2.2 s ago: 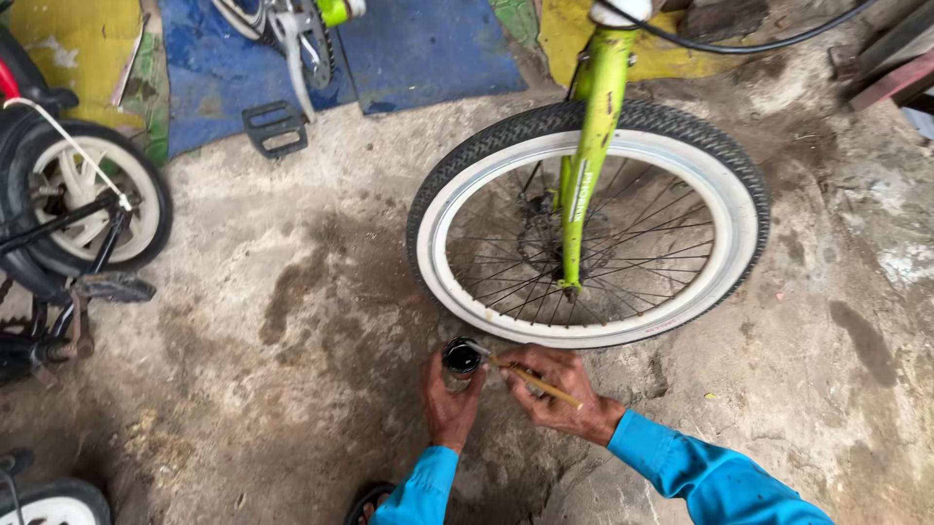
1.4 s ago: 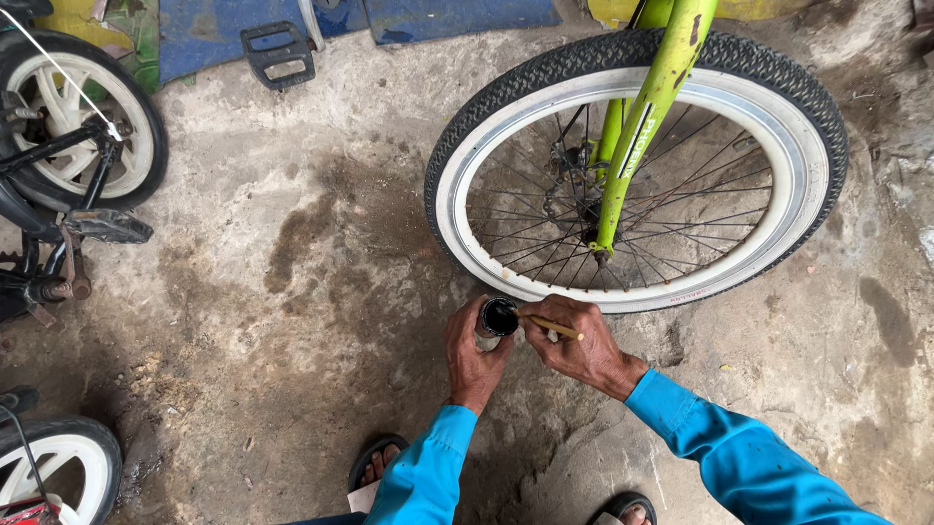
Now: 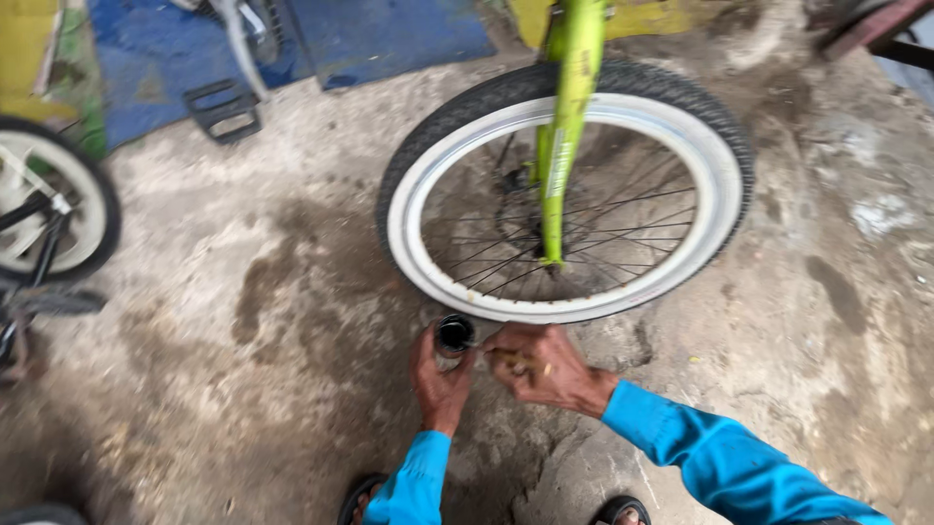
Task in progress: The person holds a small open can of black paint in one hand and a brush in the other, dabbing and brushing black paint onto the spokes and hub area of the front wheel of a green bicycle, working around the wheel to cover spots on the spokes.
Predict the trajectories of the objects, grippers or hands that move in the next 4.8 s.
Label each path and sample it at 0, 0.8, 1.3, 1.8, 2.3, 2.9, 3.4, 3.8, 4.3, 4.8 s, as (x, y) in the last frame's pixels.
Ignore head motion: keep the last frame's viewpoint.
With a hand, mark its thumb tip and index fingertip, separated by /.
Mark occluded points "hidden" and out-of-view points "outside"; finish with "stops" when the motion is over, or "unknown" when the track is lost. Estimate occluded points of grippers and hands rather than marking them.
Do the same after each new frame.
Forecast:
small open can of black paint: (454, 338) (482, 357) (487, 359) stops
wooden-handled paintbrush: (511, 360) (698, 287) (679, 256) (673, 254) (670, 261) (680, 255) (667, 263) (683, 251) stops
left hand: (474, 346)/(439, 315) (506, 366)/(473, 334) (509, 370)/(482, 336) (510, 372)/(483, 337) stops
right hand: (502, 362)/(493, 362) (680, 264)/(687, 254) (661, 237)/(672, 219) (656, 234)/(664, 215) (654, 239)/(658, 224) (663, 235)/(670, 219) (649, 243)/(651, 226) (665, 229)/(676, 213) stops

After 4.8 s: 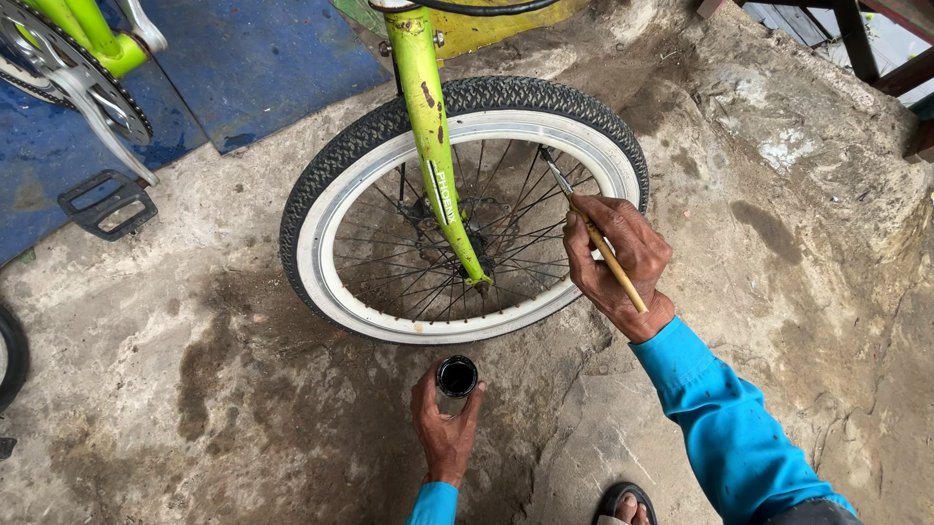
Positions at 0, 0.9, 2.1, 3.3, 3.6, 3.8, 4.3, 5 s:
wooden-handled paintbrush: (593, 232) (577, 253) (566, 281) (571, 276) (581, 251) (575, 274) (569, 281) (560, 295)
right hand: (572, 210)/(575, 195) (556, 235)/(555, 224) (544, 263)/(538, 255) (548, 257)/(542, 249) (563, 238)/(562, 225) (553, 250)/(544, 243) (550, 264)/(543, 257) (539, 281)/(534, 275)

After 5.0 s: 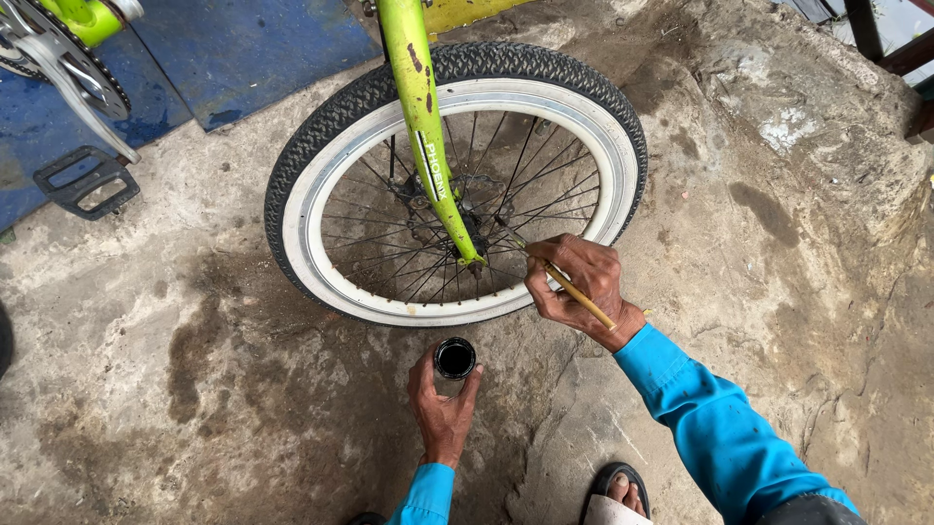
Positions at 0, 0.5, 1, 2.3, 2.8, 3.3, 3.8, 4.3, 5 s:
wooden-handled paintbrush: (555, 273) (569, 258) (568, 264) (558, 273) (564, 273) (564, 275) (560, 281) (559, 284) (568, 279)
right hand: (533, 259)/(528, 252) (548, 238)/(546, 234) (547, 245)/(545, 241) (537, 256)/(533, 251) (543, 256)/(538, 261) (543, 254)/(539, 256) (537, 265)/(532, 263) stops

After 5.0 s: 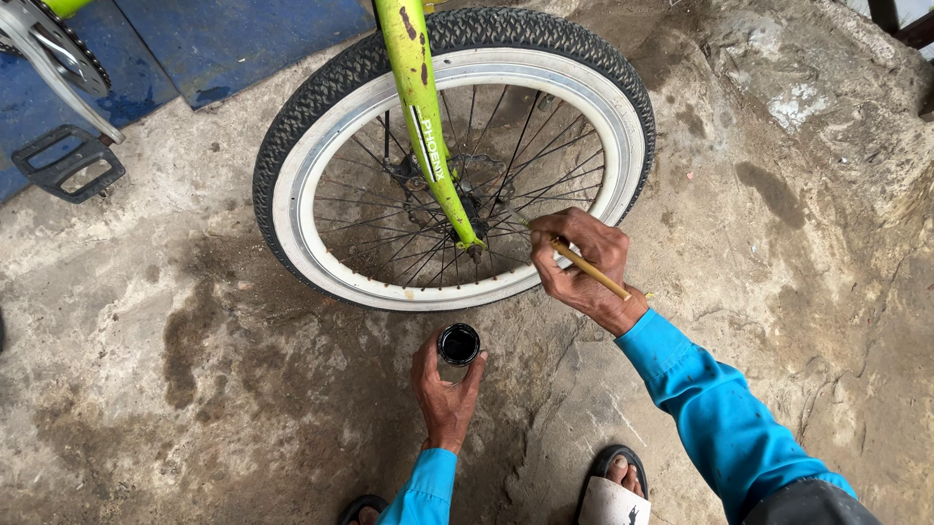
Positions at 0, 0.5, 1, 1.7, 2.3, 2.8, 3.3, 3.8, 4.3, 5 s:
small open can of black paint: (458, 349) (458, 350) (457, 350) (459, 350) (459, 351) (457, 335) (488, 219) (409, 147) (424, 158) (439, 116)
wooden-handled paintbrush: (569, 254) (558, 268) (554, 264) (556, 266) (558, 264) (567, 256) (595, 214) (558, 221) (573, 191) (609, 261)
left hand: (483, 356)/(448, 328) (482, 357)/(447, 329) (484, 357)/(450, 330) (483, 357)/(448, 330) (485, 358)/(449, 330) (486, 342)/(449, 311) (524, 240)/(470, 194) (464, 181)/(415, 125) (471, 198)/(428, 142) (494, 152)/(451, 97)
right hand: (540, 235)/(533, 230) (535, 250)/(531, 250) (533, 249)/(529, 246) (538, 248)/(531, 245) (535, 245)/(529, 240) (547, 235)/(542, 233) (571, 195)/(576, 181) (538, 206)/(537, 193) (551, 174)/(554, 157) (589, 243)/(584, 231)

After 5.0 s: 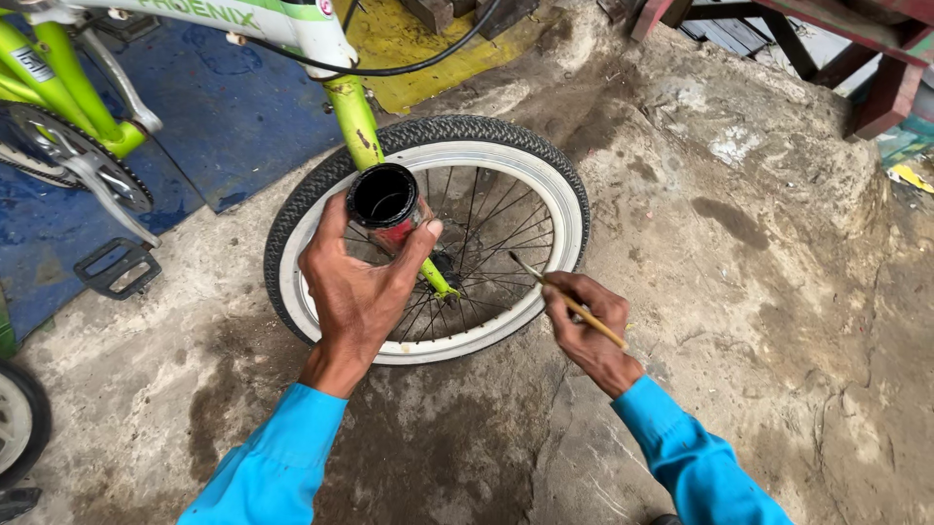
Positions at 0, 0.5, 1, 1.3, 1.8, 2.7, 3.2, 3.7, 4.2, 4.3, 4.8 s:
small open can of black paint: (388, 204) (440, 291) (495, 324) (500, 327) (497, 329) (451, 292) (402, 252) stops
wooden-handled paintbrush: (569, 302) (609, 288) (608, 295) (569, 299) (556, 297) (600, 334) (561, 260) (552, 256) (555, 258) (556, 254) (557, 248)
left hand: (432, 225)/(396, 190) (472, 314)/(448, 283) (510, 352)/(487, 298) (510, 358)/(491, 303) (511, 360)/(490, 304) (476, 315)/(445, 284) (439, 275)/(388, 218) stops
right hand: (548, 289)/(544, 279) (582, 283)/(579, 272) (561, 308)/(553, 302) (532, 317)/(528, 306) (520, 319)/(516, 308) (562, 310)/(554, 308) (545, 249)/(547, 232) (537, 247)/(540, 229) (539, 247)/(543, 227) (540, 244)/(543, 224) (542, 237)/(546, 219)

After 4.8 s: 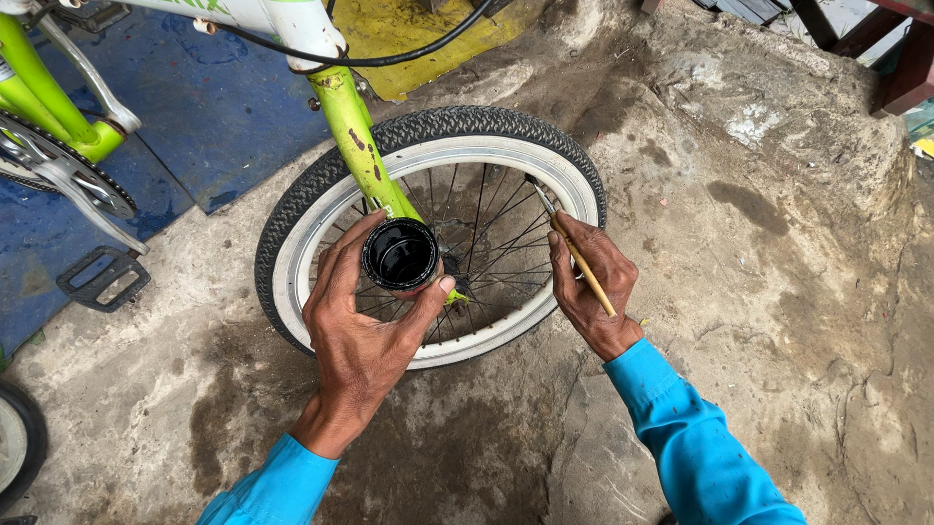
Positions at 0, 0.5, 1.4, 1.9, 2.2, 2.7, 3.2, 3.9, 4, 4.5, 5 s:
small open can of black paint: (401, 257) (400, 254) (398, 245) (396, 245) (401, 251) (419, 280) stops
wooden-handled paintbrush: (571, 246) (568, 250) (541, 284) (556, 265) (556, 278) (526, 299) (512, 315) (513, 311) (510, 313) (531, 303) (535, 299)
left hand: (442, 283)/(385, 221) (442, 281)/(385, 218) (439, 270)/(378, 202) (436, 270)/(377, 200) (441, 275)/(382, 210) (456, 300)/(409, 253) stops
right hand: (553, 235)/(559, 215) (549, 241)/(555, 219) (524, 275)/(521, 259) (537, 252)/(536, 237) (529, 256)/(526, 241) (508, 293)/(506, 275) (492, 308)/(489, 294) (495, 304)/(488, 293) (492, 308)/(486, 292) (502, 285)/(500, 272) (506, 277)/(498, 265)

